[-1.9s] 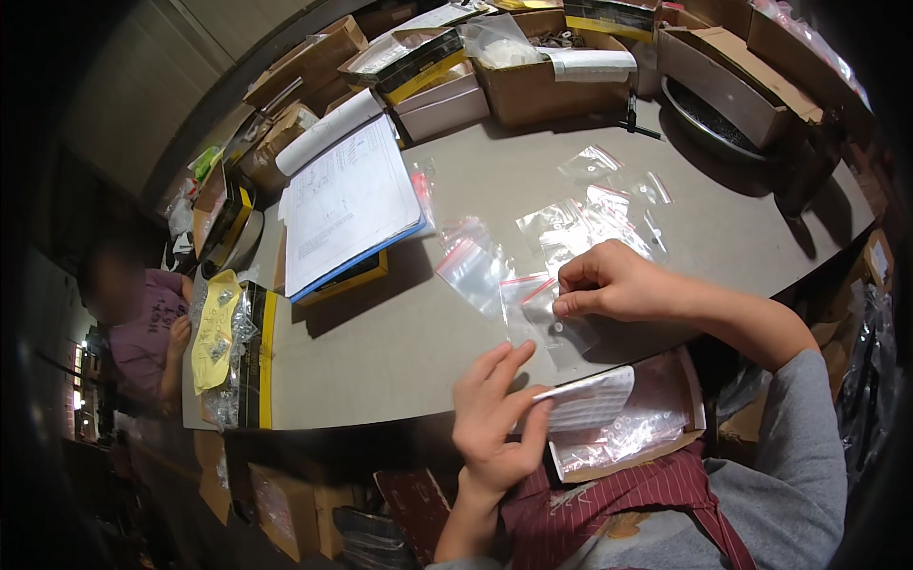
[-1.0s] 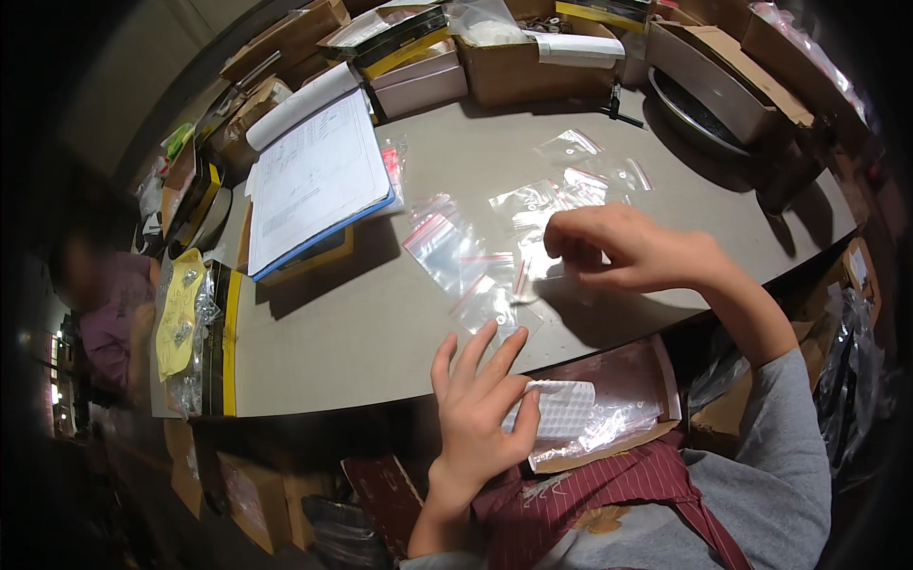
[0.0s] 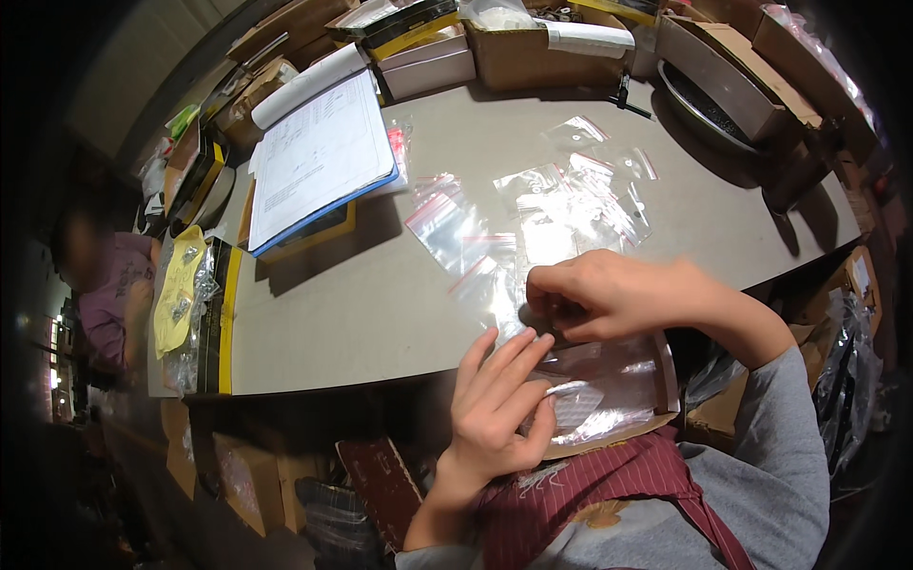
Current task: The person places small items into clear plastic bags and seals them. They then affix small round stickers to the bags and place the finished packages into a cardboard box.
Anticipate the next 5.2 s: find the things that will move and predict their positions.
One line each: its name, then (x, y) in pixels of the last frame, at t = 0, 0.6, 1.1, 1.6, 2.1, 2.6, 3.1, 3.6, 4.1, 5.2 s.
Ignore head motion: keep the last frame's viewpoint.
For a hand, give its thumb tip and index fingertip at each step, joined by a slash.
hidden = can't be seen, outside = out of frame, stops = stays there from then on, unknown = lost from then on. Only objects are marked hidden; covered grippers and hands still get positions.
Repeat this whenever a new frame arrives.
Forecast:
white sheet of round stickers: (571, 403) (586, 409) (574, 379) (562, 373) (567, 384) (536, 382) (528, 383) (523, 398) (498, 472) (530, 420)
pile of stickered clear zip bags: (573, 204) (573, 204) (573, 204) (573, 204) (573, 204) (591, 217) (610, 256) (609, 284) (610, 388) hidden
clear zip bag with red strip: (492, 296) (540, 292) (541, 288) hidden hidden hidden hidden hidden hidden hidden
left hand: (541, 397)/(541, 388) (567, 390)/(566, 379) (541, 358)/(536, 350) (526, 350)/(517, 349) (540, 366)/(535, 356) (494, 373)/(490, 349) (490, 375)/(478, 331) (482, 394)/(476, 366) (418, 459)/(423, 445) (446, 410)/(444, 393)
right hand: (570, 326)/(552, 304) (621, 270)/(614, 246) (588, 357)/(573, 335) (551, 309)/(541, 286) (525, 258)/(531, 229) (602, 154)/(597, 115) (572, 238)/(547, 217) (586, 326)/(547, 265) (603, 398)/(588, 383) (613, 392)/(595, 354)

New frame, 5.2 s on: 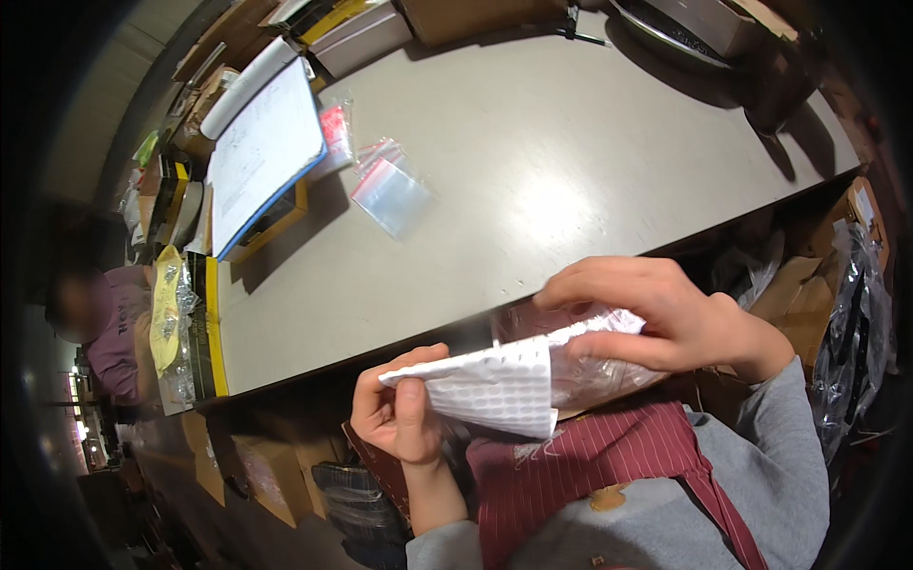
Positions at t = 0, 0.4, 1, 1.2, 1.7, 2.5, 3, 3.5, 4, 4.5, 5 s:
white sheet of round stickers: (492, 385) (450, 346) (424, 308) (426, 305) (424, 304) (431, 300) (539, 321) (544, 342) (551, 397) (510, 337) (474, 307)
clear zip bag with red strip: (392, 198) (392, 198) (392, 198) (400, 199) (461, 189) (537, 153) (537, 220) (557, 228) (606, 324) hidden hidden
left hand: (407, 382)/(405, 365) (433, 336)/(420, 318) (403, 292)/(401, 282) (405, 289)/(402, 284) (406, 292)/(398, 287) (410, 294)/(405, 284) (530, 309)/(521, 290) (534, 328)/(523, 314) (547, 388)/(551, 369) (487, 340)/(482, 323) (444, 296)/(445, 288)
right hand: (580, 347)/(556, 306) (497, 307)/(488, 291) (465, 256)/(446, 245) (430, 189)/(429, 179) (462, 179)/(477, 134) (544, 131)/(557, 142) (561, 190)/(567, 162) (580, 216)/(569, 181) (656, 309)/(606, 290) (600, 315)/(575, 296) (554, 277)/(543, 253)

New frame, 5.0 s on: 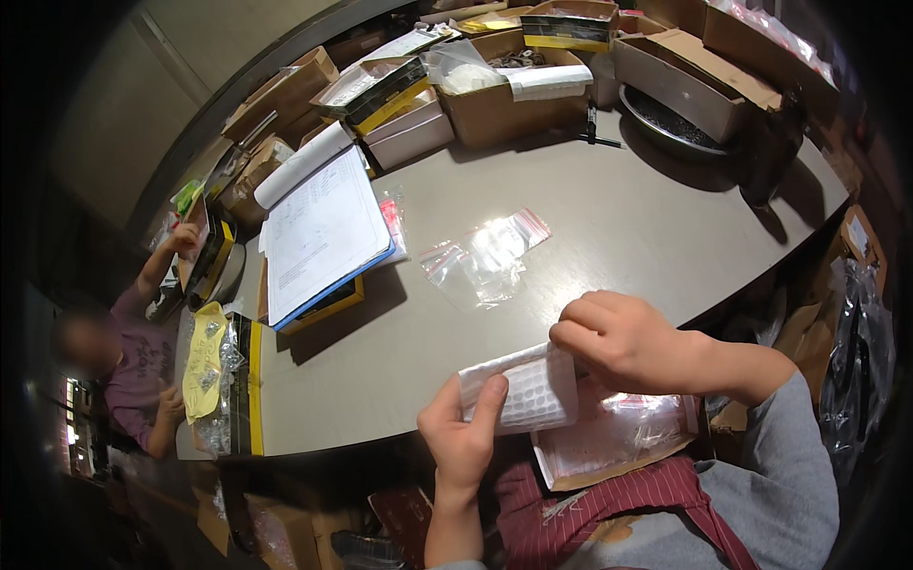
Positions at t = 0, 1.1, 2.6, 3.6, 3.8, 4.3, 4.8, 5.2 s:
white sheet of round stickers: (521, 389) (454, 371) (459, 368) (464, 373) (479, 386) (545, 406) (541, 394) (523, 373)
clear zip bag with red strip: (511, 238) (565, 256) (609, 234) (648, 302) (628, 392) hidden hidden hidden
clear zip bag with red strip: hidden (506, 262) (564, 264) (602, 270) stops
left hand: (496, 380)/(494, 373) (428, 369)/(425, 357) (419, 370)/(417, 359) (418, 376)/(416, 363) (435, 395)/(430, 381) (527, 407)/(520, 391) (505, 372)/(501, 367) (484, 360)/(480, 358)
right hand: (586, 362)/(579, 342) (587, 242)/(589, 226) (580, 276)/(581, 262) (668, 301)/(652, 285) (666, 394)/(644, 390) (563, 378)/(545, 359) (545, 359)/(518, 338) (513, 301)/(500, 285)

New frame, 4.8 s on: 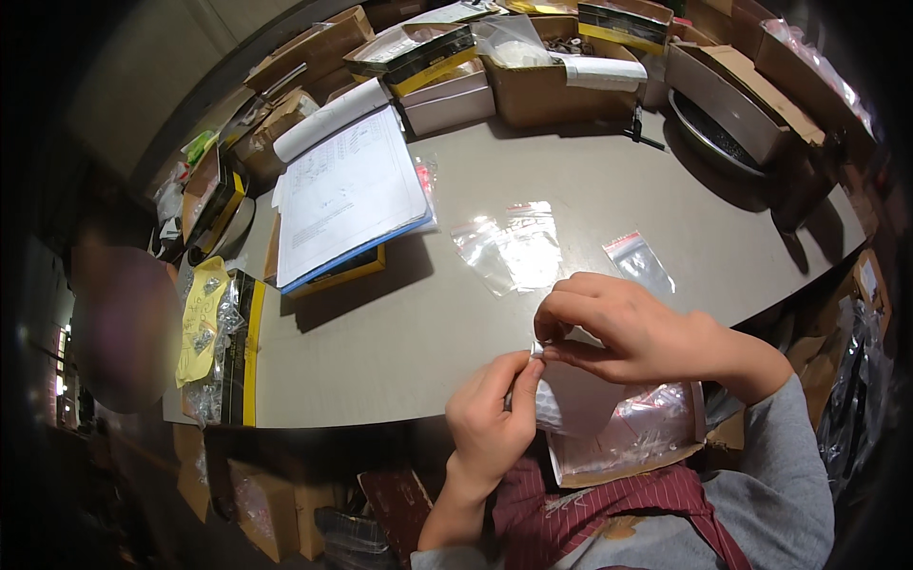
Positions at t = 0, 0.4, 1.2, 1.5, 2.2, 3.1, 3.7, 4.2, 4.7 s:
white sheet of round stickers: (573, 392) (555, 367) (551, 366) (545, 363) (513, 352) (496, 360) stops
clear zip bag with red strip: (534, 239) (534, 239) (554, 204) (565, 202) (536, 237) (583, 225) (600, 204) stops
clear zip bag with red strip: hidden hidden (516, 256) (516, 256) (516, 256) (558, 235) (553, 205) (546, 203) (553, 217)
left hand: (535, 364)/(531, 359) (511, 349)/(506, 345) (505, 351)/(498, 349) (499, 353)/(492, 349) (459, 321)/(449, 307) (547, 243)/(532, 224) (533, 218)/(521, 210) (557, 219)/(556, 214) (557, 227)/(565, 216)
right hand: (579, 355)/(556, 330) (553, 290)/(541, 271) (549, 253)/(543, 237) (559, 221)/(548, 180) (568, 237)/(543, 225) (586, 229)/(563, 204) (588, 187)/(578, 151) (582, 206)/(583, 170) (577, 224)/(579, 210)

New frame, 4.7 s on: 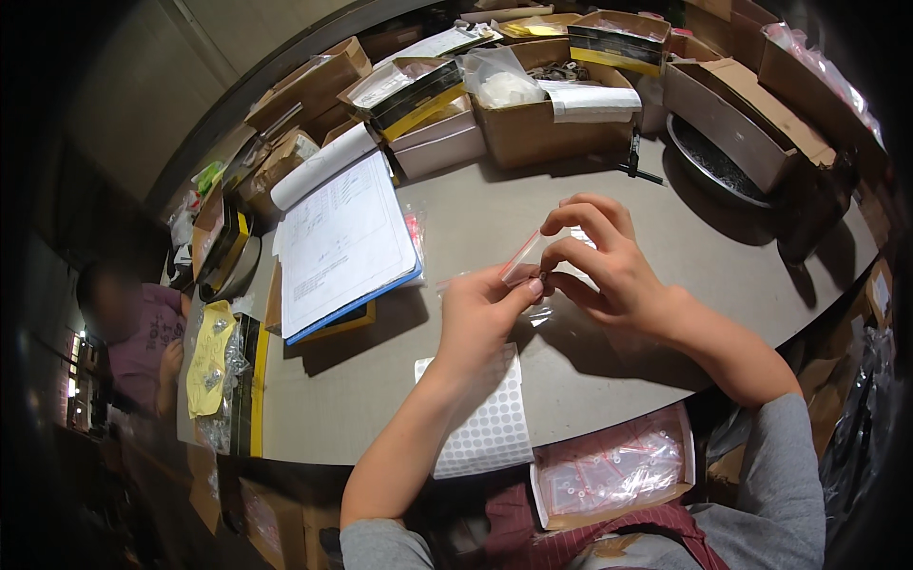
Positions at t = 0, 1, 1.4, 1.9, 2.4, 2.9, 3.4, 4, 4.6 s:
white sheet of round stickers: (476, 413) (476, 413) (476, 413) (476, 413) (476, 413) (476, 413) (476, 413) (471, 419) (496, 426)
clear zip bag with red strip: (579, 245) (579, 245) (579, 245) (579, 245) (579, 245) (579, 245) (603, 260) hidden hidden
clear zip bag with red strip: (534, 274) (542, 289) (544, 286) (545, 283) (543, 284) (568, 256) (604, 226) hidden hidden
left hand: (537, 284)/(548, 270) (538, 294)/(547, 295) (542, 285)/(543, 290) (542, 282)/(550, 276) (544, 288)/(551, 286) (543, 297)/(550, 286) (480, 251)/(495, 239) (461, 256)/(470, 239) (473, 418)/(457, 409)
right hand: (559, 279)/(560, 267) (571, 296)/(555, 293) (577, 292)/(561, 286) (564, 300)/(561, 281) (563, 284)/(568, 274) (571, 254)/(566, 230) (599, 234)/(590, 235) (552, 441)/(515, 431) (517, 394)/(492, 363)

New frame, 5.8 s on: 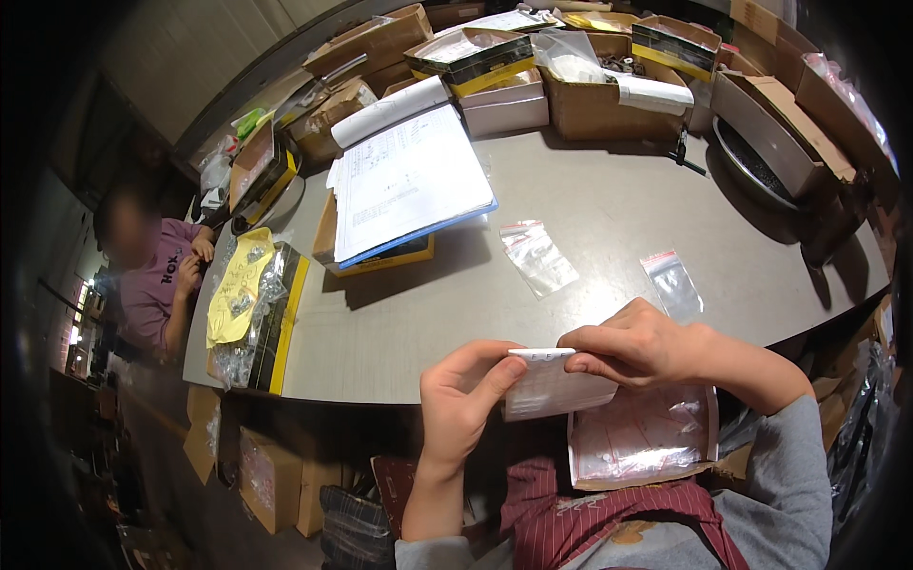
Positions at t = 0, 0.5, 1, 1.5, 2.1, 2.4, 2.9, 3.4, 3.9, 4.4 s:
white sheet of round stickers: (556, 382) (550, 371) (544, 361) (549, 361) (545, 360) (535, 367) (565, 374) (581, 378) stops
clear zip bag with red strip: (672, 285) (672, 285) (672, 285) (672, 285) (672, 285) (672, 285) (665, 283) (631, 266) (626, 253) (630, 220)
clear zip bag with red strip: (542, 262) (542, 262) (546, 269) (607, 262) (601, 270) hidden hidden hidden hidden hidden
clear zip bag with red strip: (535, 254) (535, 254) (535, 254) (535, 254) (547, 243) (585, 320) hidden hidden hidden hidden
left hand: (520, 364)/(520, 351) (517, 333)/(506, 328) (510, 326)/(499, 326) (511, 327)/(500, 327) (498, 326)/(491, 326) (477, 334)/(473, 331) (507, 327)/(507, 330) (539, 337)/(534, 338) (543, 340)/(536, 338) (538, 330)/(536, 329)
right hand: (576, 372)/(568, 346) (566, 328)/(554, 309) (558, 259)/(559, 249) (597, 240)/(605, 225) (561, 237)/(542, 211) (611, 363)/(583, 342) (670, 281)/(668, 264) (614, 250)/(615, 247) (610, 245)/(605, 232) (646, 222)/(634, 182)

